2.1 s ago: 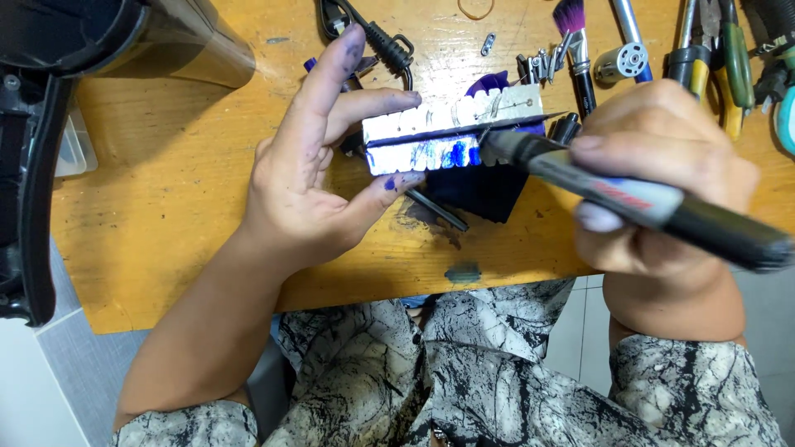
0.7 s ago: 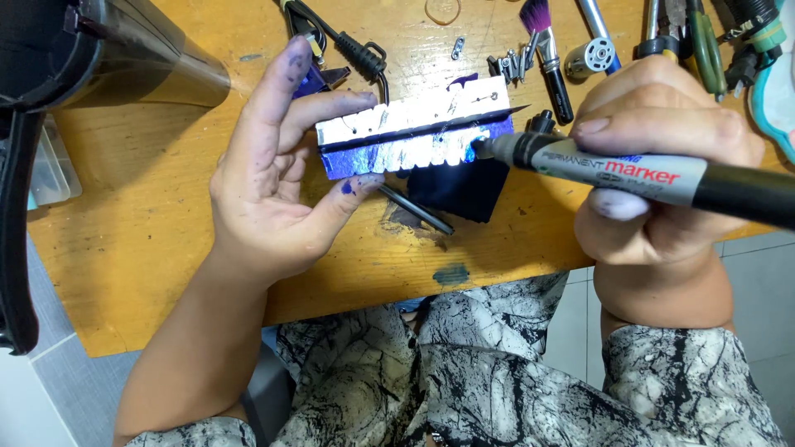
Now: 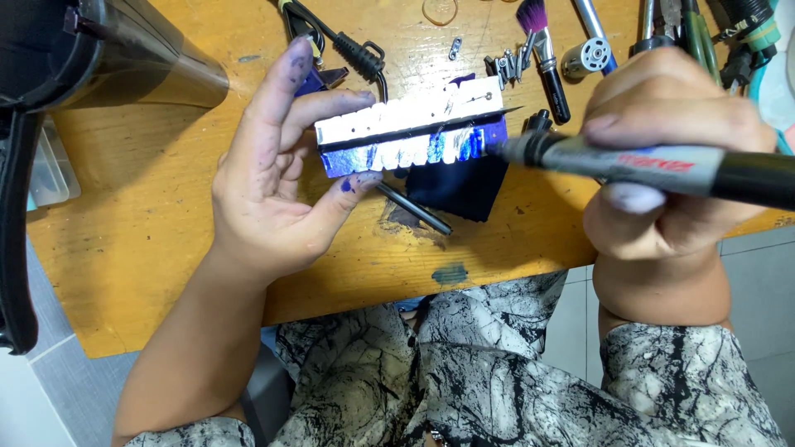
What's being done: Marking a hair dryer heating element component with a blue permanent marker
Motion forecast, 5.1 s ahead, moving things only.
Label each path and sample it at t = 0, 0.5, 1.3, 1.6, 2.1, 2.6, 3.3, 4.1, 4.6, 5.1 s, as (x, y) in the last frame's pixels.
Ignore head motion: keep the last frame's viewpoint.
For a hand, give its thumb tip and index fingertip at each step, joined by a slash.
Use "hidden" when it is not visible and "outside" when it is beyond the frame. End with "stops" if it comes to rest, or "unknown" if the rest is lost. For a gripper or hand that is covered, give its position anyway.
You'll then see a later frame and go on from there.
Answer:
black and grey permanent marker: (640, 163) (623, 166) (610, 184) (583, 180) (580, 175) (606, 192) (621, 189) (604, 180) (640, 159) (624, 167)
left hand: (376, 175)/(293, 55) (371, 175)/(292, 53) (366, 169)/(284, 49) (370, 174)/(289, 55) (370, 173)/(292, 51) (366, 171)/(282, 42) (357, 164)/(329, 91) (358, 165)/(341, 102) stops
right hand: (622, 187)/(610, 125) (602, 188)/(588, 136) (584, 203)/(570, 148) (546, 189)/(554, 151) (548, 180)/(553, 146) (573, 208)/(572, 155) (601, 213)/(618, 146) (572, 188)/(584, 144) (620, 181)/(629, 111) (599, 181)/(594, 121)

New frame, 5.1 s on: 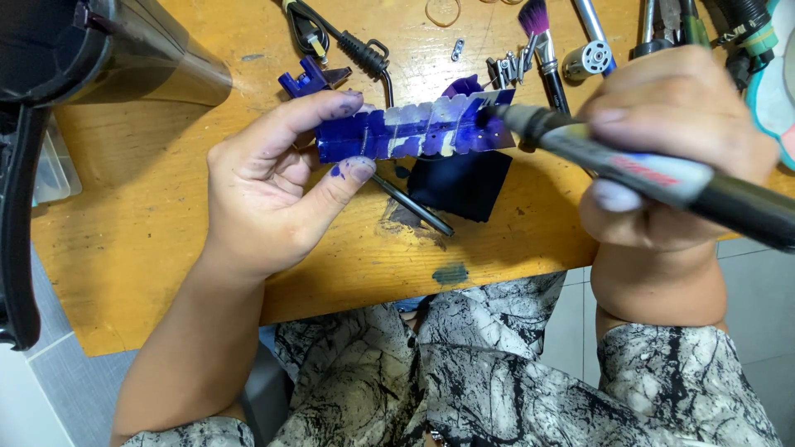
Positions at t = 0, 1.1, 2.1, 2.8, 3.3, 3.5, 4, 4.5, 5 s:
black and grey permanent marker: (630, 168) (618, 169) (608, 163) (637, 170) (614, 173) (587, 182) (627, 177) stops
right hand: (605, 181)/(600, 122) (580, 185)/(603, 117) (570, 176)/(597, 114) (626, 189)/(633, 116) (589, 182)/(606, 128) (554, 186)/(566, 144) (601, 195)/(611, 126) (597, 190)/(611, 121) (594, 193)/(605, 125)

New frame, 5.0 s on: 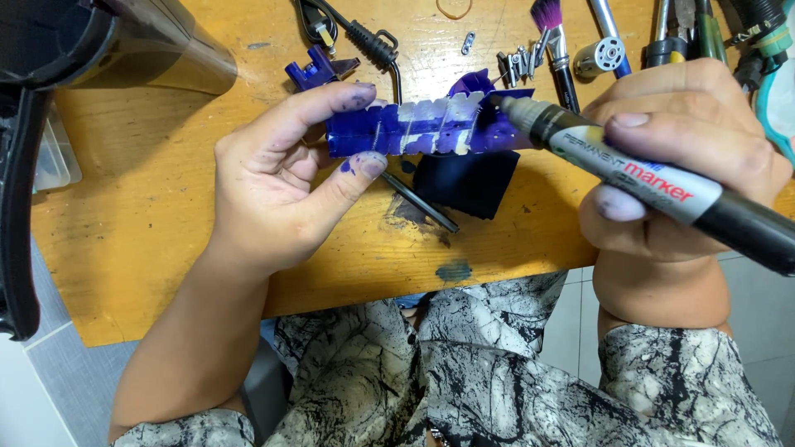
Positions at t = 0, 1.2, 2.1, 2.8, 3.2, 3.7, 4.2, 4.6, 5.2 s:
black and grey permanent marker: (640, 176) (596, 179) (572, 193) (619, 184) (581, 190) (593, 182) (615, 175) (658, 174) (631, 161)
left hand: (376, 162)/(362, 98) (378, 159)/(361, 97) (393, 165)/(381, 111) (393, 164)/(381, 110) (393, 164)/(384, 112) (393, 164)/(378, 112) (391, 167)/(378, 113) (393, 162)/(375, 110) (381, 164)/(365, 104)
right hand: (607, 192)/(622, 122) (566, 184)/(574, 135) (546, 199)/(546, 153) (587, 199)/(607, 134) (554, 196)/(568, 150) (567, 185)/(581, 150) (587, 179)/(593, 132) (626, 187)/(660, 124) (610, 181)/(615, 125)

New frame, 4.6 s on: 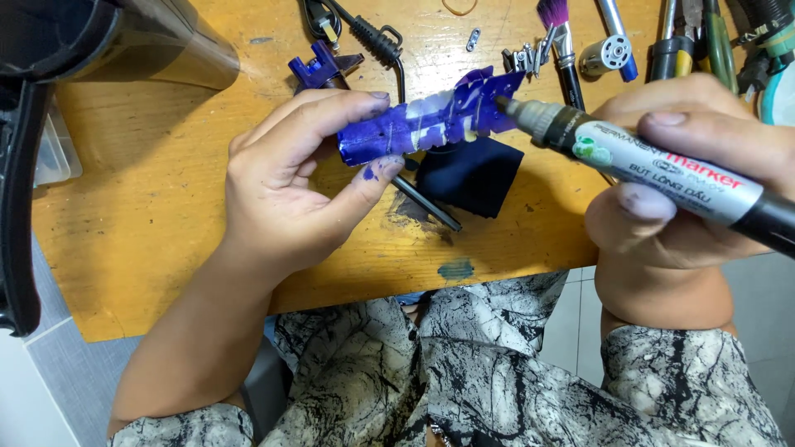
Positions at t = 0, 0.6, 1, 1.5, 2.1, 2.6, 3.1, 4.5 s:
notched mica heating element frame: (431, 120) (429, 118) (425, 112) (429, 115) (429, 128) (434, 139) (439, 148) (434, 147)
black and grey permanent marker: (665, 171) (637, 158) (592, 178) (599, 174) (596, 180) (609, 176) (632, 159) (605, 181)
left hand: (395, 159)/(377, 105) (382, 160)/(366, 99) (382, 158)/(363, 98) (383, 162)/(366, 102) (385, 166)/(369, 106) (393, 169)/(381, 117) (399, 183)/(400, 140) (398, 175)/(399, 138)
right hand: (632, 184)/(667, 120) (616, 178)/(621, 121) (557, 195)/(594, 146) (568, 190)/(597, 141) (566, 195)/(577, 149) (585, 192)/(590, 142) (621, 183)/(601, 131) (578, 204)/(576, 152)

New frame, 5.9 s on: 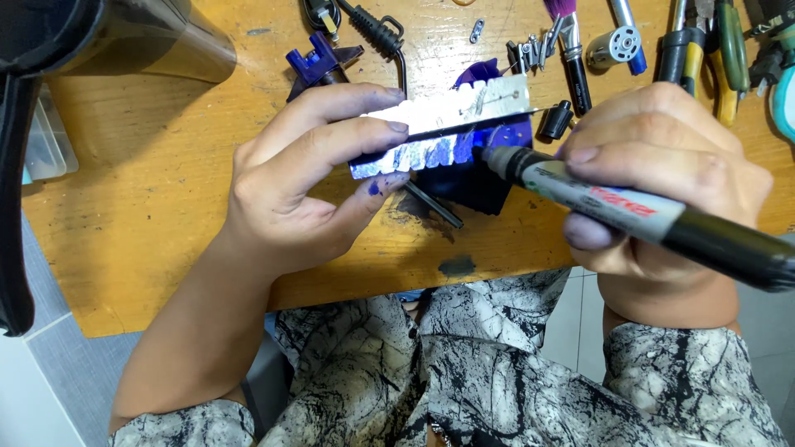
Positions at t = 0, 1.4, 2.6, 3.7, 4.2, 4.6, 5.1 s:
notched mica heating element frame: (441, 130) (442, 129) (446, 136) (455, 142) (454, 138) (453, 131) (451, 128)
black and grey permanent marker: (609, 202) (569, 209) (582, 171) (606, 141) (613, 168) (585, 183) (564, 217)
left hand: (399, 165)/(398, 130) (408, 162)/(417, 145) (424, 175)/(417, 145) (416, 182)/(422, 160) (412, 172)/(413, 146) (413, 169)/(434, 165) (418, 165)/(433, 157)
right hand: (571, 216)/(593, 178) (528, 213)/(556, 181) (548, 198)/(569, 137) (590, 163)/(578, 115) (587, 185)/(591, 144) (556, 197)/(564, 157) (521, 225)/(550, 173)

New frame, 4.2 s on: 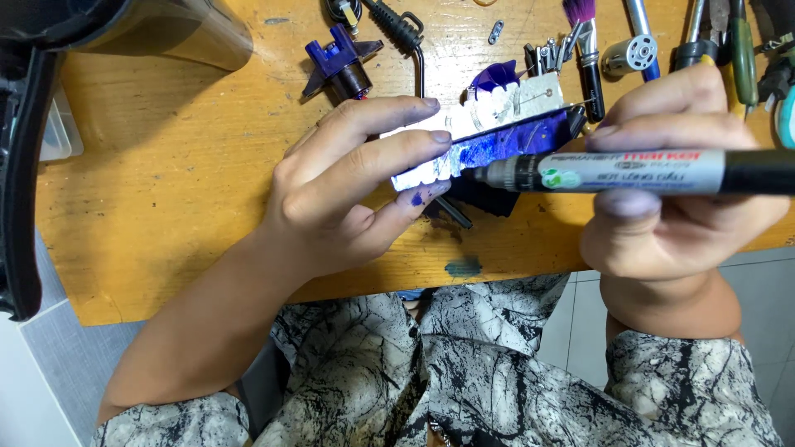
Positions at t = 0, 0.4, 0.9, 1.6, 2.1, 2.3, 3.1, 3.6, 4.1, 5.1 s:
black and grey permanent marker: (636, 171) (606, 185) (584, 218) (579, 214) (587, 201) (654, 196) (624, 201) (590, 201) (591, 200) (575, 212)
left hand: (432, 167)/(438, 141) (431, 165)/(456, 161) (436, 161)/(456, 153) (440, 165)/(456, 154) (435, 169)/(457, 152) (443, 163)/(443, 147) (427, 168)/(415, 108) (431, 172)/(423, 114) (434, 171)/(428, 114) (429, 170)/(423, 109)
right hand: (610, 187)/(613, 147) (577, 198)/(584, 159) (540, 224)/(570, 174) (533, 227)/(567, 174) (546, 212)/(577, 160) (626, 207)/(631, 153) (594, 205)/(607, 163) (562, 210)/(574, 163) (558, 213)/(578, 167) (546, 227)/(560, 170)

